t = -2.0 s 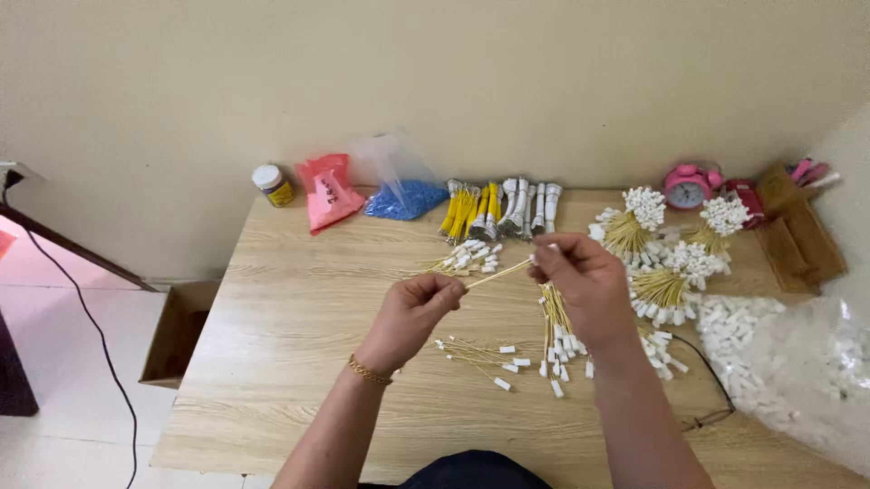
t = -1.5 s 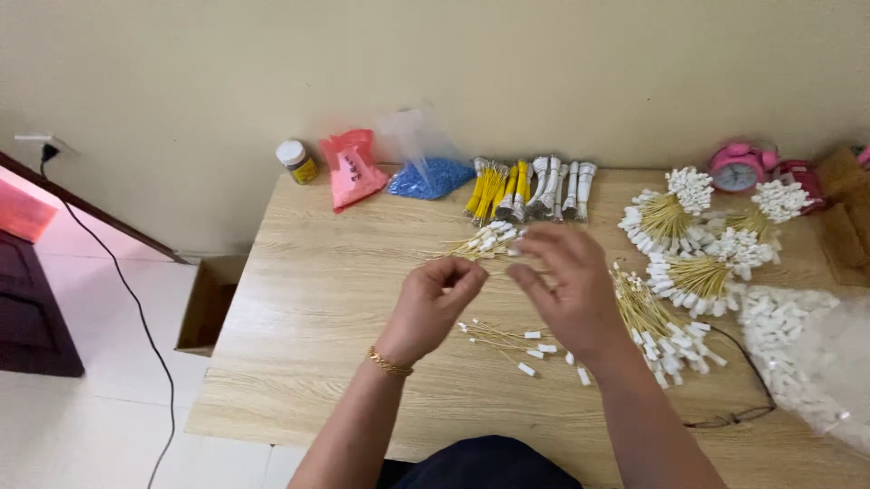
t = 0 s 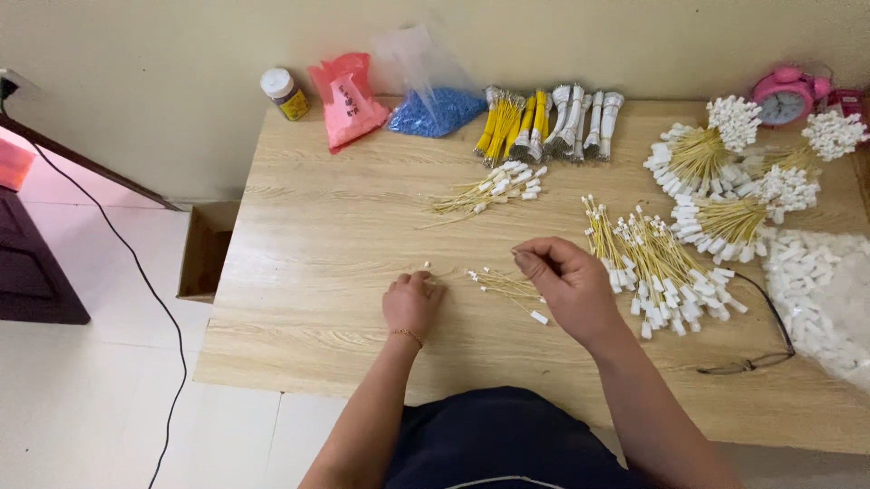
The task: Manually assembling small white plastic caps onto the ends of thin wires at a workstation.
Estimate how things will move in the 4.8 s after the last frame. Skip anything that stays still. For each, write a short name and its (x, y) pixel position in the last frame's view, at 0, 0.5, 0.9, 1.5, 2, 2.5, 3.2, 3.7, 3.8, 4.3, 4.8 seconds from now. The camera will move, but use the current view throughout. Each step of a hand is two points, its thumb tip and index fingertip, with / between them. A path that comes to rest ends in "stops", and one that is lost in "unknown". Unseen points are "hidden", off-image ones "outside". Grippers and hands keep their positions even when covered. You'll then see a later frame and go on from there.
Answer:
yellow wire pair with white connector: (530, 259) (544, 230) (545, 249) (546, 257) (534, 255) (544, 250) (532, 249) (508, 291) (511, 291) hidden hidden
yellow wire pair with white connector: hidden hidden hidden hidden hidden hidden hidden (450, 223) (450, 223) (466, 217) (488, 211)
small white plastic cap: (443, 251) (463, 224) (496, 238) (503, 246) (491, 235) (496, 240) (500, 238) hidden hidden hidden hidden
left hand: (439, 287)/(426, 279) (466, 230)/(459, 225) (484, 237)/(494, 225) (490, 243)/(501, 233) (480, 233)/(490, 223) (485, 238)/(494, 229) (488, 238)/(496, 229) (479, 288)/(479, 287) (473, 289)/(476, 285) (442, 279)/(444, 273) (485, 221)/(483, 214)
right hand: (520, 253)/(515, 250) (515, 232)/(519, 224) (522, 239)/(521, 246) (530, 246)/(529, 256) (513, 254)/(506, 251) (523, 241)/(526, 246) (515, 233)/(518, 246) (512, 268)/(511, 263) (519, 243)/(520, 239) (477, 223)/(476, 215) (499, 220)/(499, 206)

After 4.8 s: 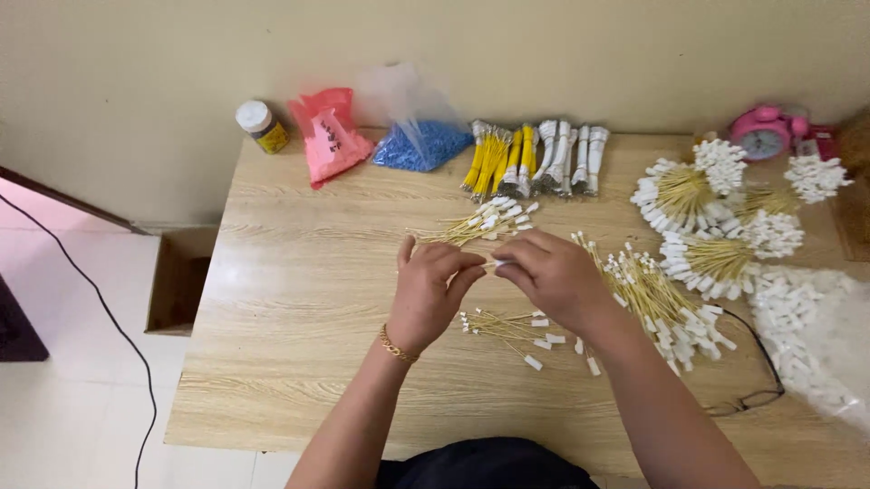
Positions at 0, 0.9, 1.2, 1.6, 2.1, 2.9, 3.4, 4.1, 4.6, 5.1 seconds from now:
yellow wire pair with white connector: (488, 264) (496, 316) (502, 290) (514, 295) (526, 284) (534, 299) (525, 296) (525, 300) (523, 298) (506, 296)
small white plastic cap: hidden hidden hidden hidden (458, 258) (478, 275) stops
left hand: (484, 270)/(481, 261) (465, 311)/(465, 305) (456, 311)/(451, 296) (428, 305)/(421, 308) (454, 261)/(458, 245) (465, 274)/(480, 265) (467, 273)/(481, 266) (462, 273)/(471, 265) stops
right hand: (498, 269)/(498, 255) (481, 315)/(483, 319) (490, 289)/(491, 291) (494, 294)/(493, 293) (496, 279)/(500, 271) (510, 287)/(508, 297) (506, 279)/(502, 292) (497, 291)/(499, 292) (501, 280)/(504, 294) (487, 279)/(493, 289)

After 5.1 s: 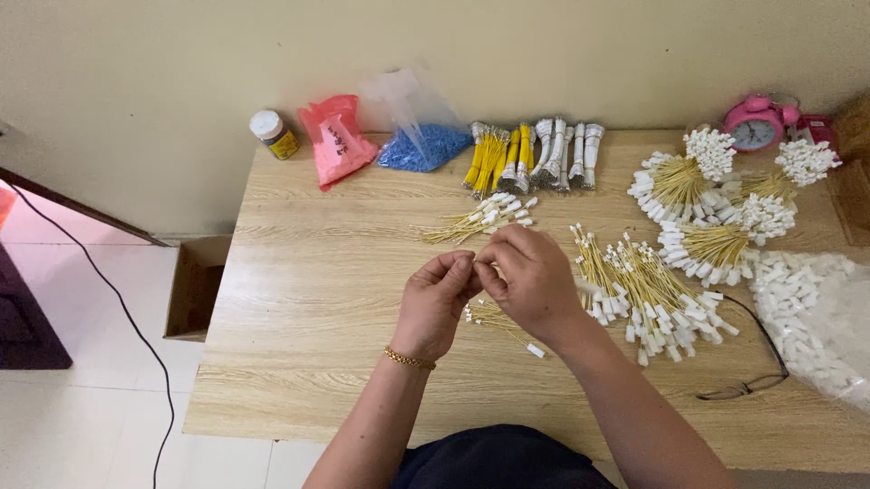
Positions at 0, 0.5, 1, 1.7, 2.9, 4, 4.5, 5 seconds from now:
yellow wire pair with white connector: (500, 273) (502, 319) hidden hidden hidden hidden hidden hidden
yellow wire pair with white connector: hidden hidden hidden (525, 245) (500, 258) (513, 274) stops
left hand: (466, 259)/(471, 255) (473, 310)/(472, 309) (457, 312)/(456, 310) (524, 261)/(512, 218) (446, 285)/(436, 278) (456, 254)/(467, 244) (459, 264)/(470, 252) (467, 264)/(476, 254)
right hand: (482, 258)/(487, 266) (497, 284)/(498, 276) (530, 207)/(516, 195) (537, 249)/(531, 236) (488, 252)/(485, 262) (491, 279)/(493, 277) (503, 268)/(498, 277) (505, 265)/(498, 281)

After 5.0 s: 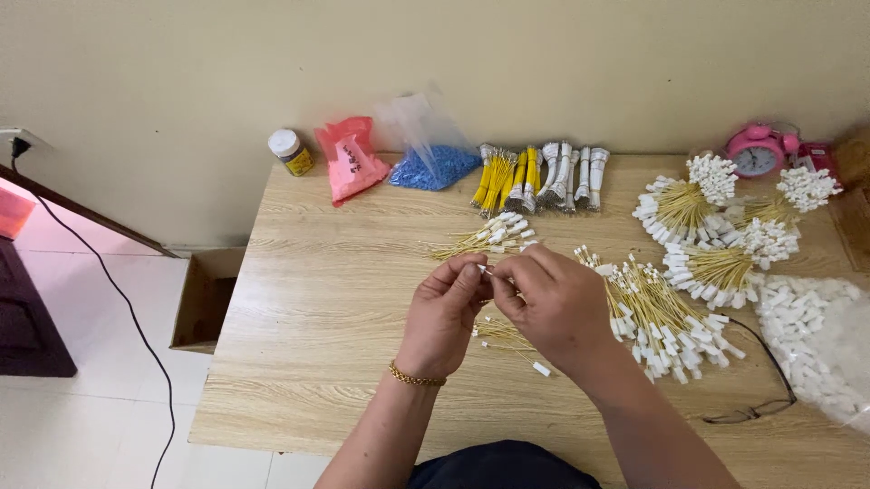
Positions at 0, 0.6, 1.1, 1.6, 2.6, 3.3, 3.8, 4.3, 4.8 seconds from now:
yellow wire pair with white connector: hidden hidden hidden hidden (498, 249) (512, 262) (502, 270) (513, 277) (494, 276)
left hand: (471, 269)/(480, 260) (468, 274)/(478, 265) (470, 274)/(480, 265) (476, 274)/(483, 267) (465, 319)/(467, 312) (464, 325)/(468, 318) (503, 285)/(481, 245) (457, 290)/(460, 291) (435, 280)/(439, 277)
right hand: (508, 266)/(501, 281) (497, 282)/(494, 280) (510, 276)/(506, 285) (502, 273)/(504, 284) (527, 250)/(526, 238) (529, 276)/(531, 265) (523, 267)/(524, 259) (558, 273)/(559, 260) (479, 281)/(479, 278)

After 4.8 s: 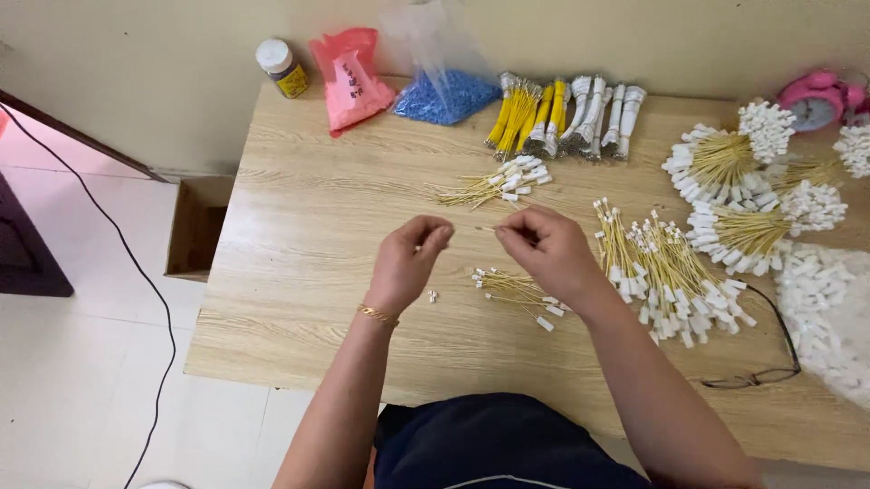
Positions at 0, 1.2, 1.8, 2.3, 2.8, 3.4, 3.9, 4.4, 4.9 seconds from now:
yellow wire pair with white connector: (517, 232) (551, 245) (550, 252) (564, 242) (545, 249) (539, 256) (534, 257) (549, 253) (547, 251)
small white plastic cap: hidden (513, 239) (511, 239) (492, 224) (497, 230) (505, 237) (496, 232) (503, 237) (503, 235)
left hand: (448, 230)/(452, 227) (504, 243)/(510, 234) (510, 242)/(510, 238) (482, 229)/(491, 222) (486, 229)/(497, 219) (489, 235)/(498, 228) (482, 231)/(495, 224) (488, 234)/(500, 230) (491, 231)/(501, 228)
right hand: (500, 237)/(499, 234) (530, 247)/(528, 241) (525, 249)/(524, 247) (535, 237)/(535, 234) (526, 245)/(527, 248) (530, 243)/(526, 253) (525, 266)/(518, 256) (527, 249)/(531, 257) (533, 245)/(534, 254)

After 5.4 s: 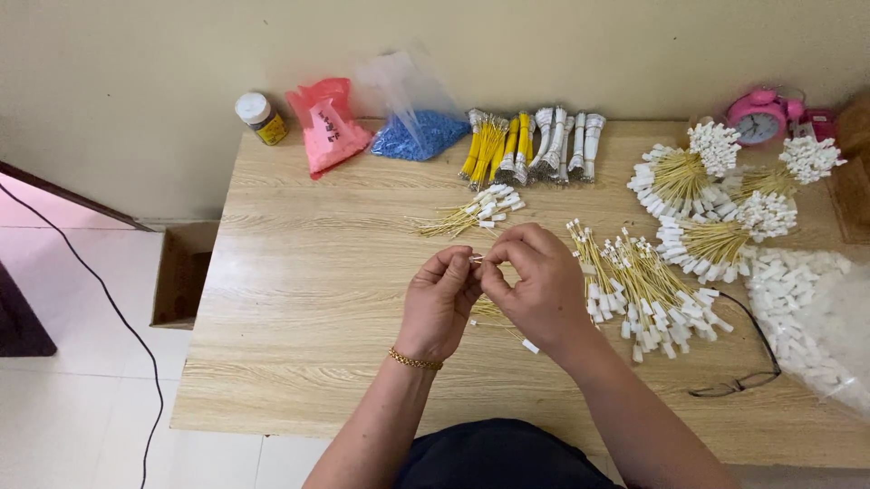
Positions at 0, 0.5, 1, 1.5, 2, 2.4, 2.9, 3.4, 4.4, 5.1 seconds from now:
yellow wire pair with white connector: (506, 269) (498, 272) (500, 314) hidden hidden hidden hidden hidden hidden hidden
yellow wire pair with white connector: hidden hidden (498, 238) (503, 246) (504, 279) (485, 282) (489, 289) (503, 277) (513, 277) (510, 286)
small white plastic cap: hidden hidden hidden hidden hidden hidden hidden (449, 263) (466, 257) (471, 269)
left hand: (459, 257)/(468, 252) (464, 264)/(471, 260) (469, 314)/(468, 313) (501, 266)/(491, 226) (447, 285)/(454, 285) (454, 292)/(451, 286) (425, 329)/(419, 324) (445, 272)/(448, 258) (458, 262)/(466, 252) (459, 272)/(465, 261)
right hand: (489, 259)/(491, 266) (483, 261)/(484, 270) (510, 265)/(519, 252) (512, 256)/(516, 245) (554, 282)/(549, 267) (471, 282)/(470, 282) (476, 289)/(475, 290) (487, 281)/(486, 278) (496, 275)/(501, 277) (496, 279)/(494, 290)

